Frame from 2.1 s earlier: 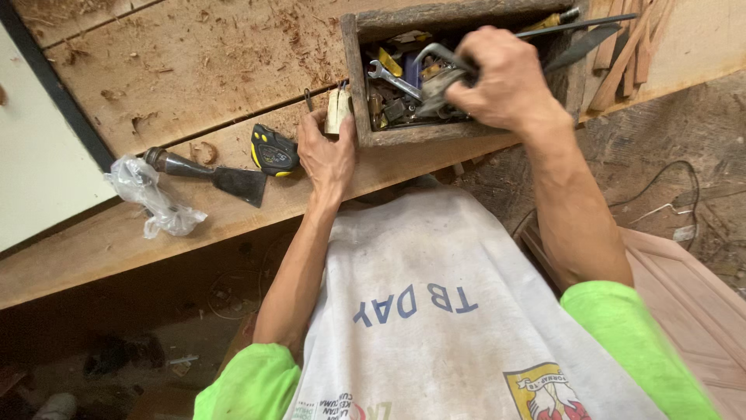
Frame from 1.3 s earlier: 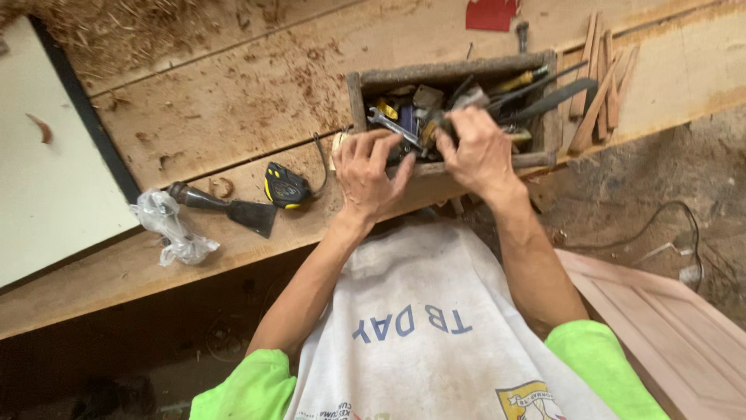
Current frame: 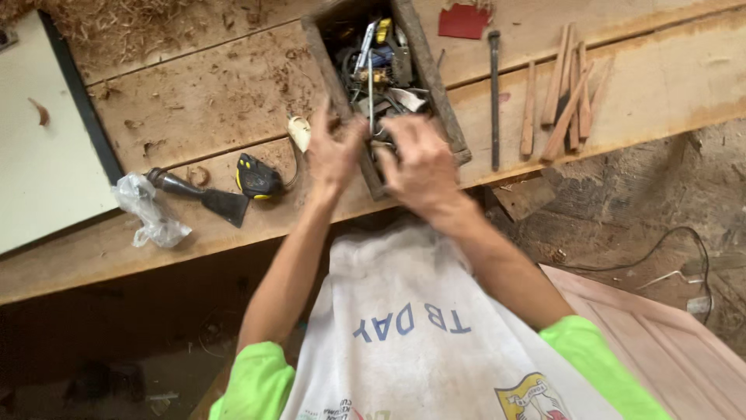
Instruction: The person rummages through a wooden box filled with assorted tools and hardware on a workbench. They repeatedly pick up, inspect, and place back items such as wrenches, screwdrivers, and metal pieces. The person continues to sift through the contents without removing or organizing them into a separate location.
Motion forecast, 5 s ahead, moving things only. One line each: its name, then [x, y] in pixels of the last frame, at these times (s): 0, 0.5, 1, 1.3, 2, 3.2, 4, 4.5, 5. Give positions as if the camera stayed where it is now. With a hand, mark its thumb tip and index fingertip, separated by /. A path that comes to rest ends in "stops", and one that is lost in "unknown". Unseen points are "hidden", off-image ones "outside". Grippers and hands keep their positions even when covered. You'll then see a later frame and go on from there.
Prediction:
wooden toolbox: [385, 87] [386, 89] [409, 73] stops
silver hex key: [371, 96] [371, 96] [397, 68] [363, 70] [368, 99] [390, 45] [325, 51] [332, 54] [336, 61]
black hex key: hidden [443, 180] [488, 94] [495, 50] stops
metal latch with brass plate: hidden hidden hidden [405, 140] [469, 95] [489, 76] [490, 82] stops
brown sandpaper scrap: hidden hidden hidden [390, 67] [390, 67] hidden [355, 84] [357, 92] hidden
left hand: [364, 121]/[322, 92] [374, 127]/[337, 93] [384, 94]/[383, 92] [366, 112]/[370, 105] [370, 149]/[371, 136] [383, 78]/[374, 63] [357, 87]/[352, 88] [360, 80]/[358, 89] [368, 85]/[363, 89]
right hand: [377, 145]/[383, 114] [414, 145]/[413, 116] [482, 104]/[483, 88] [441, 132]/[443, 90] [476, 97]/[483, 61] [480, 72]/[496, 51] [460, 74]/[459, 67] [397, 104]/[377, 30] [403, 95]/[408, 68]

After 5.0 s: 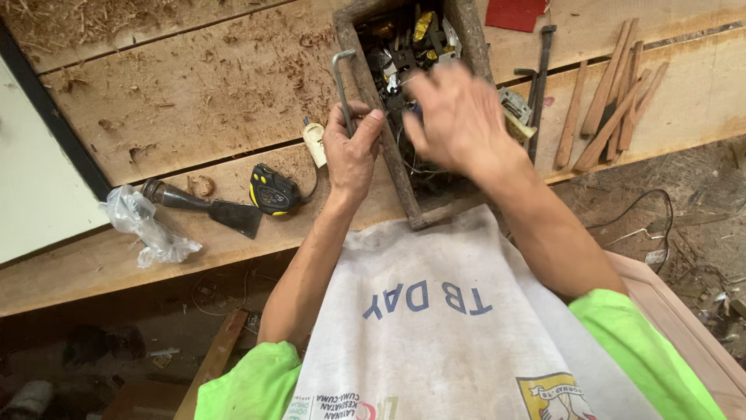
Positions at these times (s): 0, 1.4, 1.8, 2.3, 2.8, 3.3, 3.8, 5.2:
silver hex key: [342, 90] [346, 65] [351, 59] [422, 60] [412, 102] [456, 143] [439, 141] hidden
shiny steel nail: hidden hidden hidden [465, 97] [433, 121] [484, 148] hidden hidden
left hand: [376, 112]/[368, 113] [373, 92]/[368, 91] [376, 92]/[370, 87] [421, 96]/[408, 88] [430, 135]/[430, 132] [466, 158]/[444, 127] [368, 125]/[379, 117] [333, 49]/[338, 41]
right hand: [415, 124]/[419, 87] [425, 129]/[431, 126] [420, 91]/[421, 83] [466, 111]/[456, 100] [432, 136]/[432, 121] [505, 113]/[494, 104] [468, 61]/[456, 48] [426, 133]/[444, 117]

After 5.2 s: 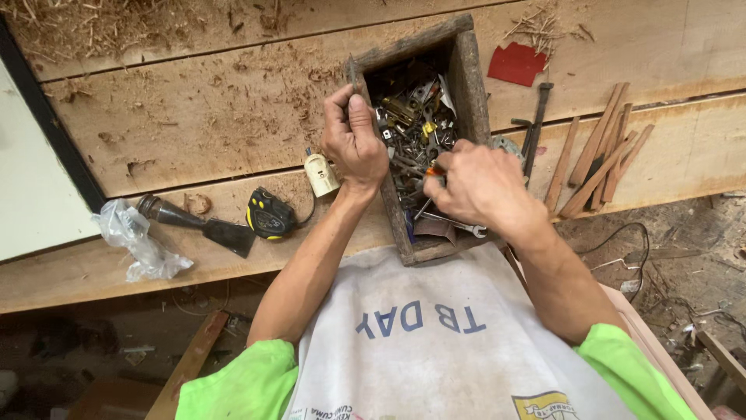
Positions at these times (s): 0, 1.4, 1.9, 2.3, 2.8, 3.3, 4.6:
thin dark metal rod: hidden hidden hidden hidden hidden [419, 188] [436, 165]
orange-handled screwdriver: [432, 171] hidden [433, 170] [451, 201] stops
left hand: [354, 99]/[358, 91] [354, 99]/[357, 91] [349, 104]/[356, 96] [353, 107]/[359, 98] [365, 111]/[376, 99] [359, 102]/[369, 86] [362, 105]/[375, 93]
right hand: [431, 180]/[448, 166] [393, 134]/[408, 120] [413, 215]/[435, 185] [439, 128]/[428, 102] [401, 178]/[418, 167] [441, 196]/[442, 190] [455, 187]/[453, 177]

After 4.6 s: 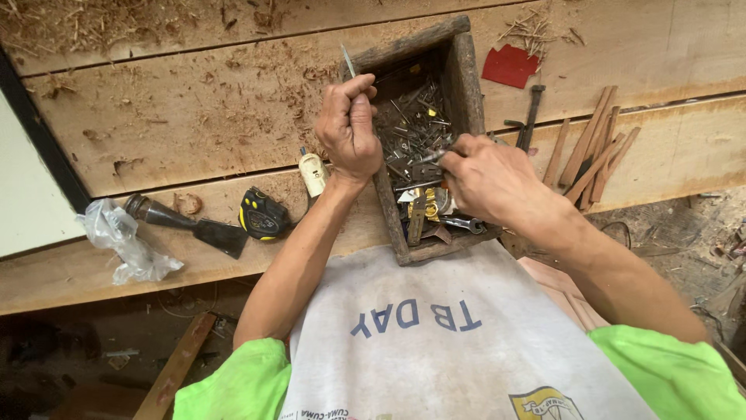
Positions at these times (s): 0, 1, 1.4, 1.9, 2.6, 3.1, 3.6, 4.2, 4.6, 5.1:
thin dark metal rod: [431, 156] [415, 70] [425, 141] [423, 115] [419, 72] [438, 73] hidden hidden hidden [444, 111]
right hand: [450, 178]/[448, 169] [445, 97]/[459, 93] [437, 105]/[432, 104] [434, 115]/[431, 110] [447, 70]/[457, 73] [466, 77]/[489, 80] [467, 106]/[480, 108] [448, 88]/[462, 97] [446, 104]/[461, 114] [472, 110]/[475, 106]

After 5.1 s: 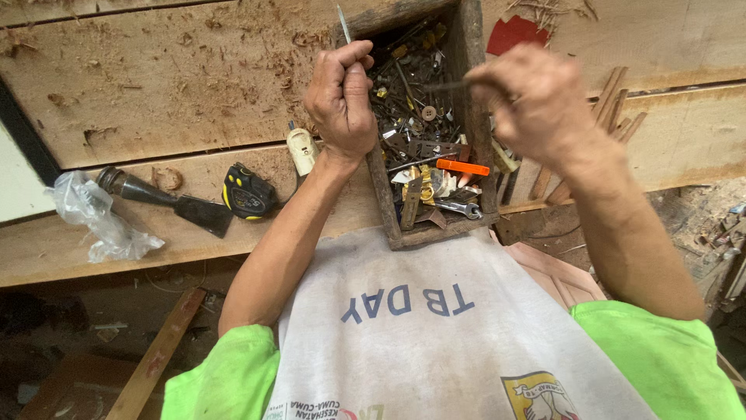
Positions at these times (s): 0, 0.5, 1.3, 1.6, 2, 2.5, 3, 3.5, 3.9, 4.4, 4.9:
shiny steel nail: [344, 24] [342, 24] [341, 21] [341, 27] [339, 23] [344, 24] [342, 26] [343, 22] [343, 25] [353, 16] [355, 43]
thin dark metal rod: [445, 85] [429, 46] [452, 77] [444, 68] [432, 54] [416, 34] [432, 52] [450, 60] hidden hidden hidden
left hand: [351, 63]/[366, 47] [351, 60]/[366, 46] [348, 63]/[365, 48] [349, 62]/[363, 49] [348, 64]/[364, 50] [349, 63]/[365, 47] [347, 62]/[364, 51] [348, 61]/[365, 47] [349, 64]/[366, 51] [359, 46]/[370, 32] [354, 86]/[365, 71]
right hand: [477, 84]/[480, 80] [468, 40]/[470, 48] [465, 89]/[463, 87] [464, 108]/[459, 106] [430, 51]/[432, 64] [449, 38]/[460, 44] [467, 49]/[479, 59] [482, 63]/[493, 70] [463, 78]/[477, 90] [457, 91]/[477, 93] [410, 115]/[433, 109]

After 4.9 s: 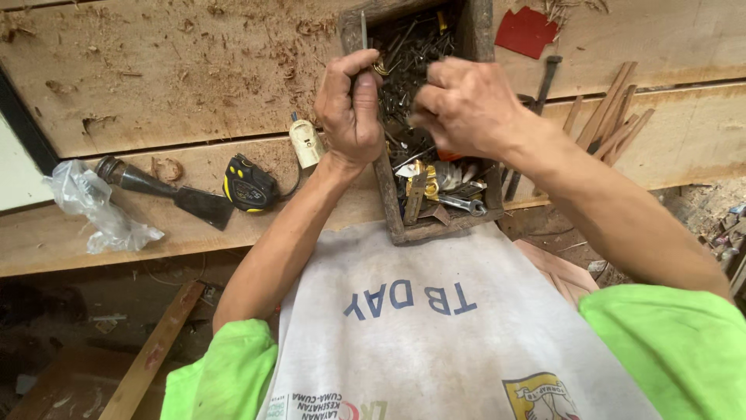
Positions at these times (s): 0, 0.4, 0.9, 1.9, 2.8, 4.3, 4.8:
shiny steel nail: [364, 30] [362, 27] [367, 23] [365, 29] [368, 29] [365, 28] [389, 27]
orange-handled screwdriver: [449, 154] [449, 154] [449, 154] [449, 154] [449, 154] [447, 52] [441, 61]
left hand: [361, 75]/[373, 59] [362, 67]/[375, 54] [361, 68]/[374, 53] [360, 73]/[374, 57] [363, 69]/[377, 56] [358, 70]/[374, 58] [384, 67]/[399, 56]
right hand: [416, 106]/[440, 100] [421, 81]/[449, 87] [441, 53]/[469, 61] [429, 91]/[456, 95] [456, 69]/[483, 70] [453, 82]/[465, 85] [444, 96]/[468, 103]

